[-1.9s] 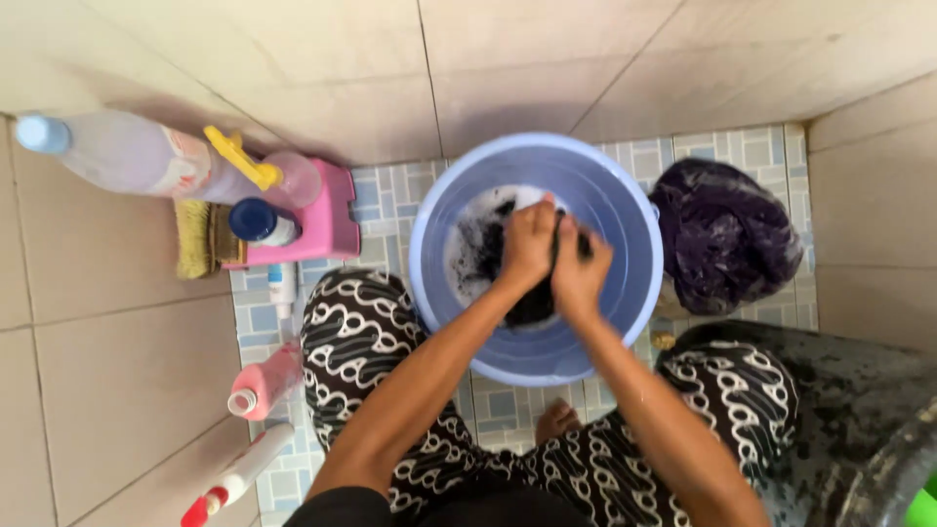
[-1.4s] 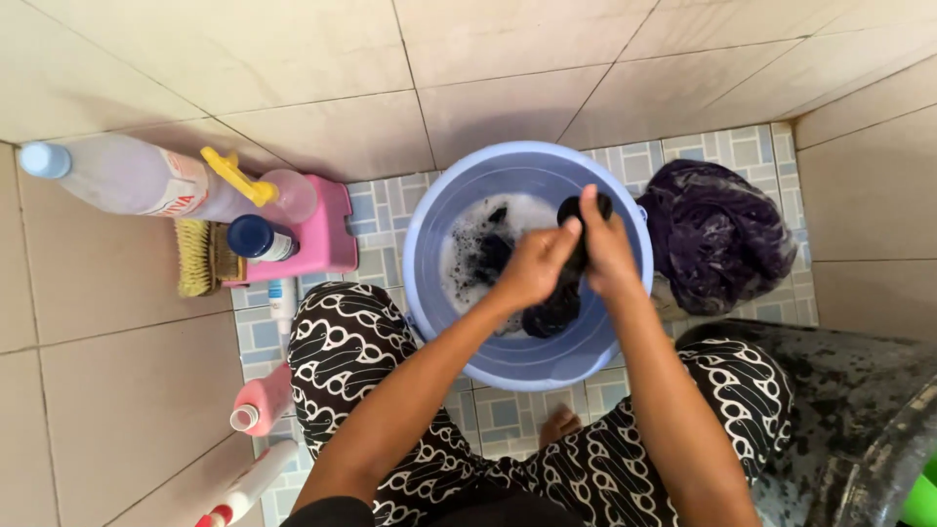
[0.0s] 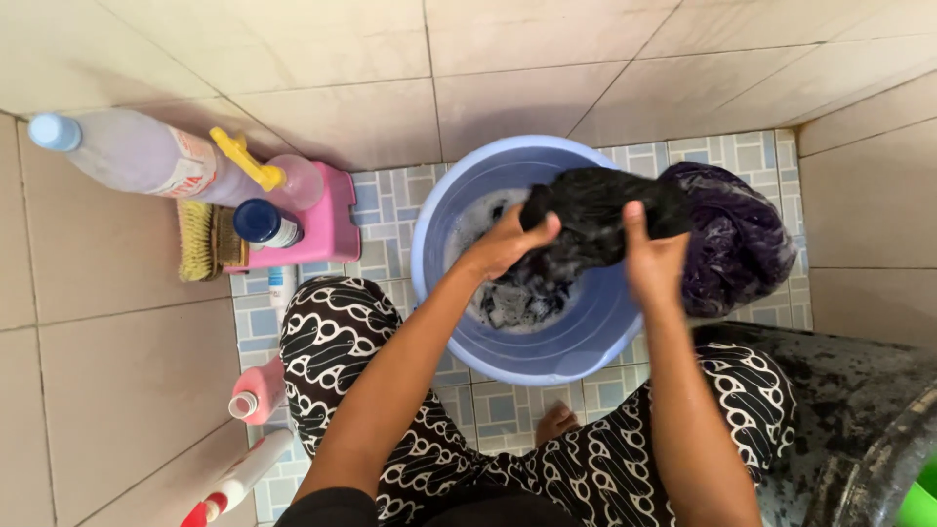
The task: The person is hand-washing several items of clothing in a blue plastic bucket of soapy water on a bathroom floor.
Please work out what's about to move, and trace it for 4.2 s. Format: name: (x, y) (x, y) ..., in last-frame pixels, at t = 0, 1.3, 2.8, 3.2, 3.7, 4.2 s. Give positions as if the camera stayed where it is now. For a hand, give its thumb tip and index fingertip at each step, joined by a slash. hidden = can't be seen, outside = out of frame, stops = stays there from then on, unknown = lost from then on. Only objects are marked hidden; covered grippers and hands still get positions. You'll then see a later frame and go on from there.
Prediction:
black garment: (593, 220) (560, 236) (535, 240) (549, 248) (492, 263) (498, 256)
left hand: (560, 221)/(563, 219) (549, 200)/(538, 229) (514, 251)/(482, 229) (564, 220)/(550, 230) (570, 224)/(563, 251) (573, 225)/(570, 252)
right hand: (637, 206)/(637, 200) (559, 243)/(565, 227) (582, 266)/(588, 245) (594, 267)/(598, 253) (588, 212)/(571, 243) (603, 212)/(582, 239)

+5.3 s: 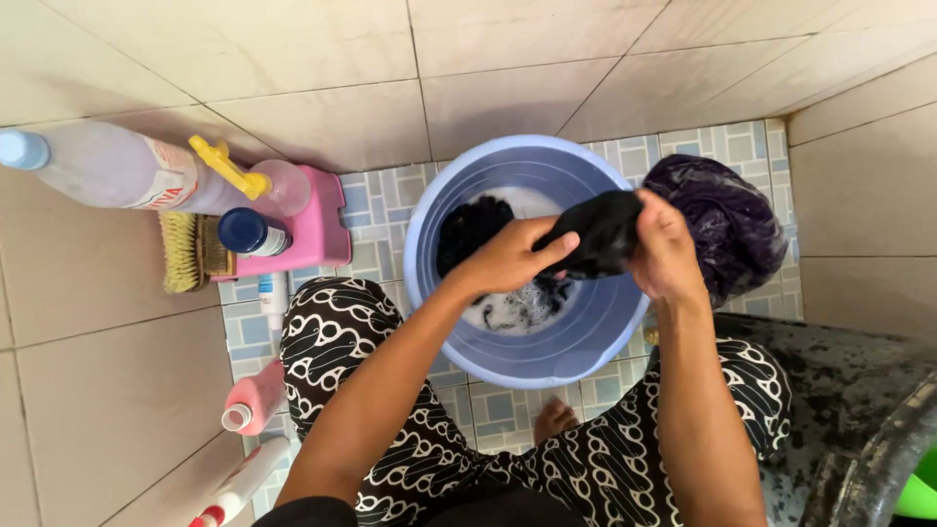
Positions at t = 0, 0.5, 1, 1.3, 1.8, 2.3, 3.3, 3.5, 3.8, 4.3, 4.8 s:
black garment: (586, 237) (477, 249) (481, 254) (513, 239) (584, 245) (479, 244) (518, 242) (527, 242) (555, 235) (555, 234) (470, 237)
left hand: (580, 244)/(576, 239) (554, 198)/(552, 236) (575, 240)/(557, 270) (511, 186)/(495, 205) (583, 231)/(565, 236) (564, 217)/(554, 246) (512, 232)/(497, 209) (512, 265)/(496, 227) (560, 245)/(548, 226) (541, 206)/(526, 211) (554, 213)/(549, 240)
right hand: (647, 201)/(621, 207) (589, 218)/(573, 252) (593, 190)/(588, 227) (569, 278)/(573, 254) (630, 219)/(612, 218) (595, 189)/(585, 224) (576, 269)/(582, 243) (575, 254)/(579, 242) (595, 258)/(605, 247) (613, 224)/(611, 225) (566, 209)/(564, 236)

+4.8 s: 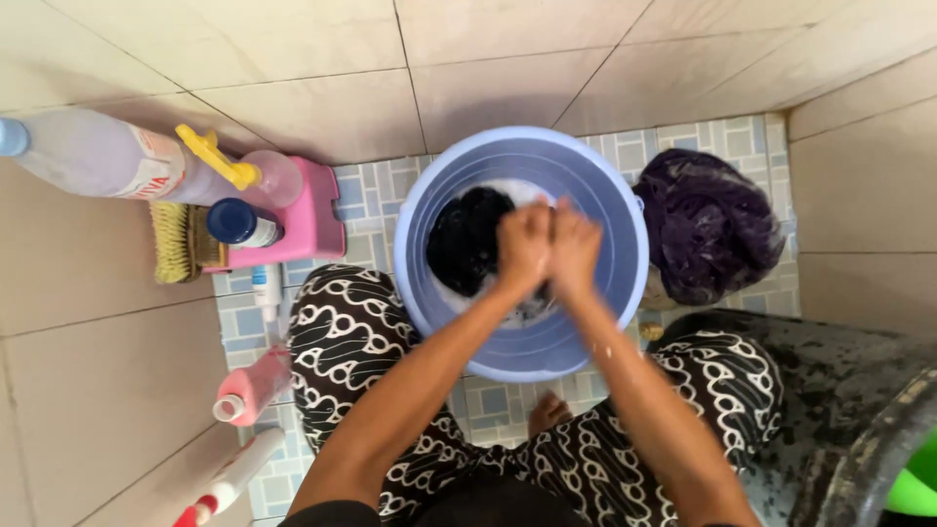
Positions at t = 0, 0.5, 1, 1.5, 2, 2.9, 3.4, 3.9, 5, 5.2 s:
black garment: (471, 239) (472, 245) (515, 224) (485, 250) (462, 248) (571, 235) (532, 247) (545, 239) (512, 223) (524, 259)
left hand: (554, 215)/(551, 242) (552, 207)/(548, 238) (518, 191)/(505, 194) (590, 229)/(579, 253) (562, 172)/(560, 162) (567, 243)/(548, 221) (526, 173)/(525, 217) (524, 192)/(529, 233) (508, 171)/(476, 187) (532, 197)/(504, 172)
right hand: (568, 211)/(566, 238) (567, 215)/(567, 247) (583, 257)/(592, 240) (610, 188)/(604, 232) (468, 270)/(472, 255) (615, 206)/(623, 195) (567, 228)/(551, 225) (575, 170)/(572, 199) (555, 253)/(564, 245) (569, 252)/(562, 239)

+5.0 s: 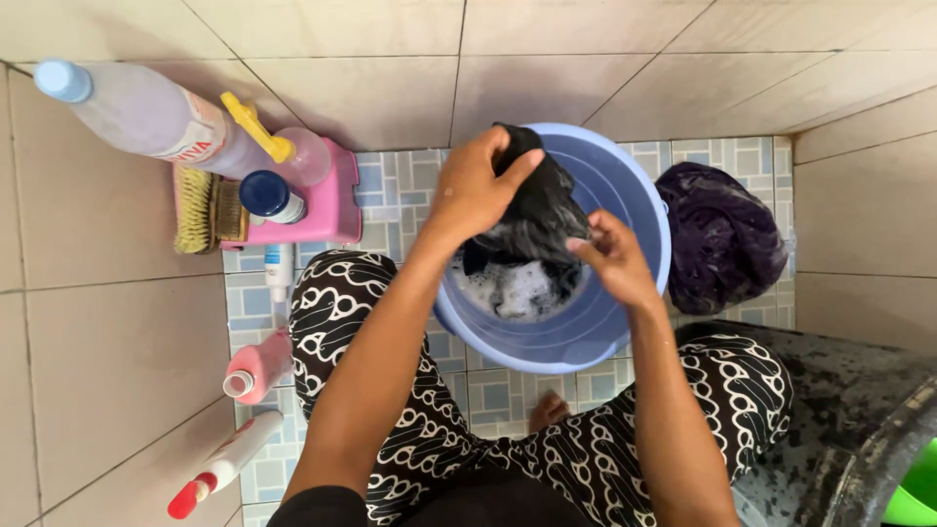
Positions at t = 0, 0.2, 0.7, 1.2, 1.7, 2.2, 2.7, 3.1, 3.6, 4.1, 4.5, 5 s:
black garment: (533, 208) (544, 243) (553, 243) (500, 242) (499, 246) (509, 237) (554, 240) (615, 248) (499, 232) (570, 238) (569, 231) (563, 243)
left hand: (539, 154)/(503, 167) (561, 181)/(533, 156) (591, 199)/(581, 214) (558, 195)/(564, 229) (562, 201)/(567, 234) (597, 211)/(571, 247) (537, 215)/(486, 190) (614, 227)/(585, 245) (580, 192)/(572, 226) (581, 204)/(568, 226) (614, 224)/(588, 225) (583, 200)/(545, 181)
right hand: (570, 243)/(579, 236) (589, 241)/(582, 227) (572, 280)/(566, 265) (608, 198)/(595, 238) (587, 213)/(576, 249) (601, 207)/(598, 243) (607, 256)/(598, 248) (681, 203)/(661, 220) (598, 225)/(599, 215) (611, 198)/(610, 238) (581, 264)/(591, 243) (621, 251)/(609, 227)

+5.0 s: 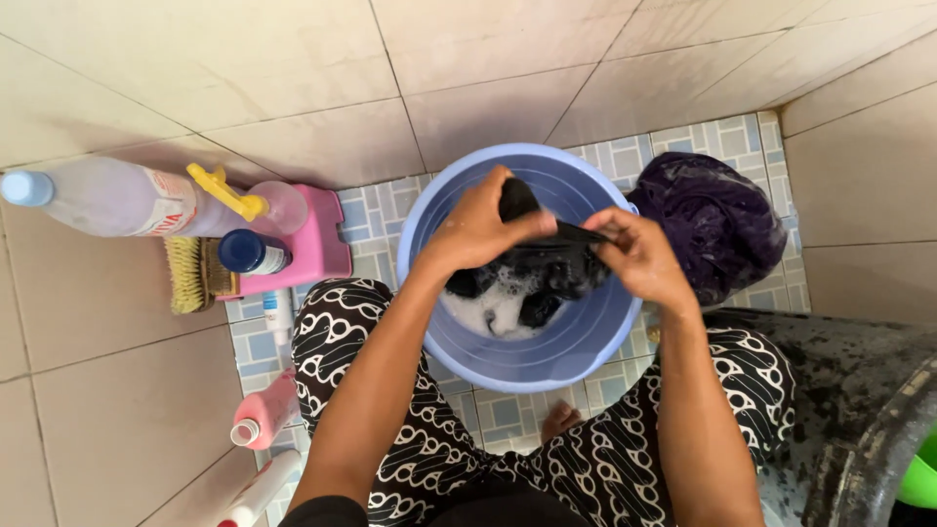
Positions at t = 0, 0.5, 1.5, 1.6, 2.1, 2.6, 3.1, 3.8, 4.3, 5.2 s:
black garment: (539, 255) (477, 257) (527, 235) (522, 232) (529, 243) (537, 239) (528, 230) (518, 231) (559, 245) (507, 229)
small grey-purple cloth: hidden hidden hidden hidden hidden hidden (555, 225) (561, 229) (632, 235) (555, 281)
left hand: (547, 212)/(511, 197) (557, 210)/(554, 227) (503, 197)/(498, 195) (504, 199)/(502, 198) (555, 257)/(545, 242) (527, 217)/(540, 218) (501, 200)/(523, 210) (502, 186)/(518, 192) (557, 239)/(552, 208) (513, 220)/(502, 215)
right hand: (601, 254)/(585, 232) (567, 205)/(571, 234) (545, 271)/(579, 202) (534, 270)/(577, 205) (566, 249)/(574, 201) (567, 239)/(576, 228) (574, 217)/(566, 213) (552, 233)/(563, 220) (692, 179)/(687, 185) (553, 260)/(554, 246)

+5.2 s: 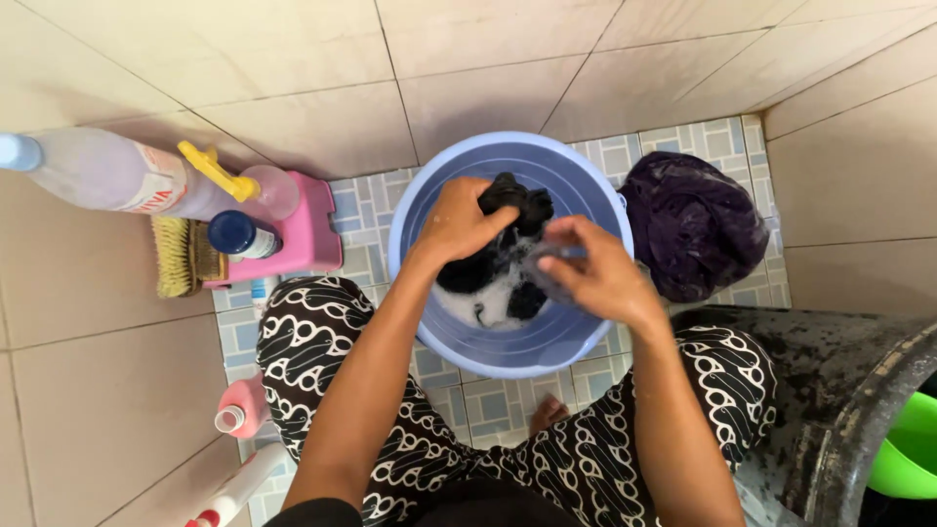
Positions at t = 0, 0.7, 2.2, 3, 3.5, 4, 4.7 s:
black garment: (505, 222) (478, 249) (471, 262) (544, 211) (644, 222) (705, 228) (749, 203)
left hand: (512, 213)/(501, 209) (551, 238)/(533, 255) (531, 213)/(533, 241) (508, 149)/(489, 191) (511, 185)/(505, 181) (499, 172)/(498, 167) (474, 199)/(472, 183)
right hand: (550, 252)/(552, 239) (543, 214)/(548, 233) (589, 210)/(579, 240) (613, 186)/(604, 217) unknown

